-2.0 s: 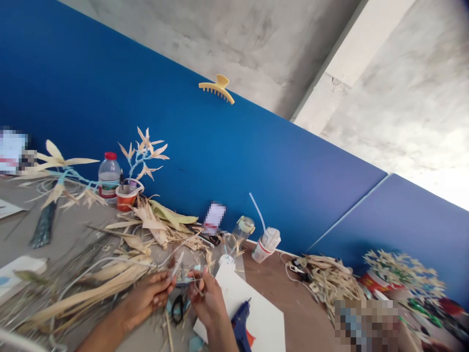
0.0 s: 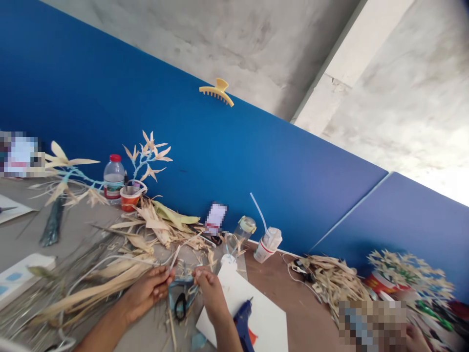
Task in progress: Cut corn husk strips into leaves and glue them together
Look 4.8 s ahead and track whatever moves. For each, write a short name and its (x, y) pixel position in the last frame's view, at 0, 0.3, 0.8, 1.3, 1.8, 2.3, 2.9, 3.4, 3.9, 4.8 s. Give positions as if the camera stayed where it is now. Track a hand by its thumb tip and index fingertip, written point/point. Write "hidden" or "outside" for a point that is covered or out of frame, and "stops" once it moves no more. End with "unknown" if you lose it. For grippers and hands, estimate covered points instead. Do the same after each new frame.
small corn husk leaf on a thin stem: (174, 258) (176, 260) (177, 261) (176, 259) (178, 261) (180, 262) (179, 261) (178, 261) (179, 268) (179, 270)
thin corn husk strip: (190, 282) (198, 277) (194, 275) (197, 285) (186, 274) (191, 276) (185, 275) stops
left hand: (174, 271)/(174, 276) (176, 272)/(176, 278) (175, 271)/(175, 276) (175, 271)/(176, 276) (177, 272)/(177, 278) (180, 272)/(180, 278) (181, 272)/(182, 275) (184, 274)/(184, 271) (182, 272)/(181, 274) (181, 271)/(179, 278)
right hand: (197, 271)/(196, 285) (204, 266)/(196, 274) (198, 283)/(191, 280) (197, 271)/(195, 288) (195, 271)/(189, 272) (190, 286)/(188, 282) (192, 274)/(192, 270) (191, 274)/(191, 271) (187, 276)/(185, 274) (187, 279)/(189, 273)

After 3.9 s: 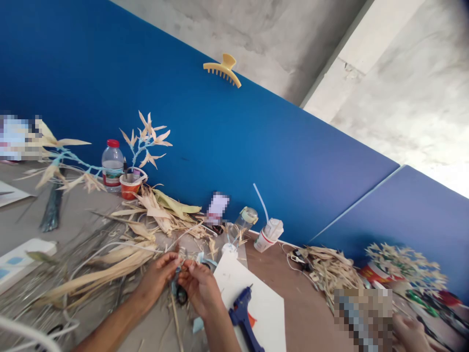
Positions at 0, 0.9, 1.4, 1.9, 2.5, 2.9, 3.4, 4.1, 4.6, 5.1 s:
small corn husk leaf on a thin stem: (181, 256) (180, 258) (183, 263) (186, 263) (187, 276) (182, 263) (185, 266) (186, 267) stops
thin corn husk strip: (184, 264) (186, 264) (186, 268) (189, 270) (194, 275) (200, 261) (188, 268) (192, 266) (195, 264) (192, 268)
left hand: (183, 260)/(182, 261) (183, 259)/(181, 266) (187, 268)/(184, 270) (190, 273)/(189, 274) (190, 282)/(185, 289) (187, 266)/(180, 274) (190, 271)/(185, 281) (188, 269)/(184, 277) (189, 270)/(183, 279) (191, 274)/(185, 282)
right hand: (189, 264)/(186, 262) (189, 266)/(191, 261) (184, 272)/(181, 266) (189, 267)/(190, 272) (195, 264)/(195, 269) (221, 252)/(221, 247) (187, 269)/(185, 269) (199, 258)/(195, 264) (187, 268)/(186, 266) (190, 265)/(195, 275)

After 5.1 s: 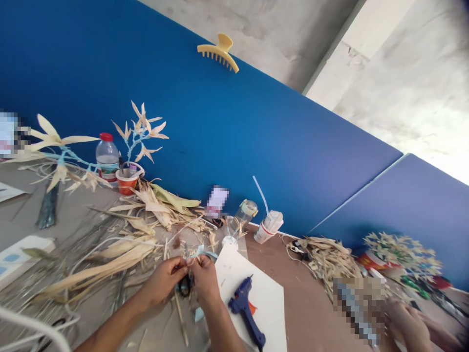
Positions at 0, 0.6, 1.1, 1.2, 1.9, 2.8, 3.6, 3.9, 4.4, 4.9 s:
small corn husk leaf on a thin stem: (188, 262) (189, 265) (189, 269) (190, 269) (174, 241) (189, 264) (190, 265) (190, 265) (191, 265) (187, 256)
thin corn husk strip: (192, 261) (192, 263) (196, 263) (198, 263) (200, 247) (192, 264) (193, 265) (193, 264) (193, 265) (192, 259)
left hand: (192, 267)/(186, 274) (191, 269)/(188, 276) (186, 274)/(188, 283) (189, 274)/(188, 285) (175, 247)/(171, 258) (190, 265)/(186, 275) (192, 266)/(187, 276) (191, 268)/(189, 276) (192, 268)/(190, 273) (187, 258)/(186, 261)
right hand: (190, 258)/(196, 268) (194, 254)/(197, 267) (202, 250)/(206, 261) (209, 247)/(211, 257) (223, 243)/(223, 242) (192, 257)/(194, 263) (192, 257)/(197, 267) (192, 256)/(199, 267) (191, 256)/(197, 266) (195, 253)/(199, 265)

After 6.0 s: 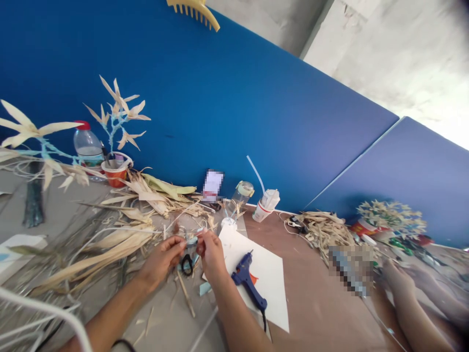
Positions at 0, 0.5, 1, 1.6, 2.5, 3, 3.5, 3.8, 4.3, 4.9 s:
small corn husk leaf on a thin stem: (186, 242) (173, 226) (174, 225) (174, 224) (176, 226) (169, 226) (168, 227) (170, 226) (172, 228) (171, 230)
black-handled scissors: (188, 260) (189, 252) (189, 252) (198, 238) (184, 249) (196, 248) (188, 251) (185, 251) (185, 249) (192, 249)
left hand: (188, 242)/(184, 247) (173, 231)/(170, 237) (172, 231)/(168, 235) (174, 233)/(171, 236) (176, 235)/(173, 237) (169, 228)/(165, 236) (166, 228)/(161, 237) (170, 229)/(164, 239) (173, 233)/(167, 242) (174, 234)/(168, 242)
right hand: (202, 229)/(198, 238) (186, 259)/(190, 252) (200, 250)/(197, 245) (209, 236)/(208, 225) (183, 244)/(179, 238) (193, 259)/(187, 252) (188, 262)/(179, 257) (183, 260)/(174, 256) (180, 257)/(174, 255) (188, 250)/(182, 249)

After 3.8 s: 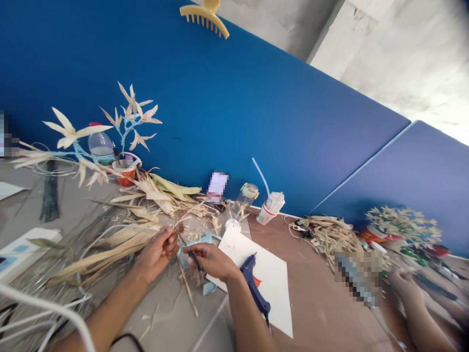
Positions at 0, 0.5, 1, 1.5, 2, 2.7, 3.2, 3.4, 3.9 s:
small corn husk leaf on a thin stem: (176, 225) (178, 227) (177, 229) (183, 236) (188, 239) (195, 235) (190, 236) (190, 241) (187, 235)
left hand: (176, 228)/(170, 237) (179, 232)/(173, 240) (179, 232)/(174, 241) (189, 241)/(187, 243) (190, 243)/(191, 247) (188, 242)/(194, 234) (188, 238)/(190, 236) (192, 242)/(192, 239) (153, 217)/(150, 219)
right hand: (188, 259)/(179, 255) (186, 255)/(179, 253) (192, 249)/(186, 248) (198, 252)/(202, 233) (195, 246)/(188, 239) (199, 236)/(200, 240) (196, 238)/(198, 242) (190, 241)/(192, 247) (193, 238)/(189, 234)

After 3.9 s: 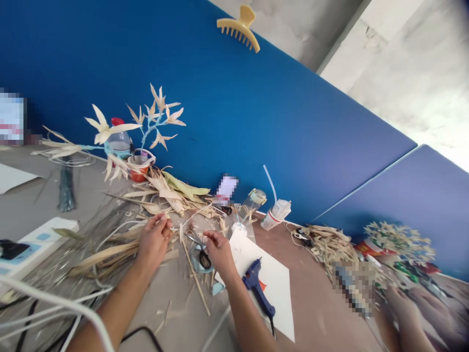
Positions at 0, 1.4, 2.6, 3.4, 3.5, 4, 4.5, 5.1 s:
small corn husk leaf on a thin stem: (199, 235) (220, 238) (213, 247) stops
left hand: (171, 216)/(166, 217) (207, 252)/(210, 249) (214, 253)/(212, 258) (216, 252)/(211, 256) (215, 250)/(211, 253) (214, 249)/(206, 253) (213, 247)/(205, 255) (216, 250)/(205, 253)
right hand: (205, 238)/(201, 235) (216, 243)/(218, 230) (214, 250)/(206, 251) (214, 244)/(214, 247) (214, 245)/(213, 248) (212, 250)/(213, 242) (213, 250)/(211, 243) (223, 242)/(221, 242)

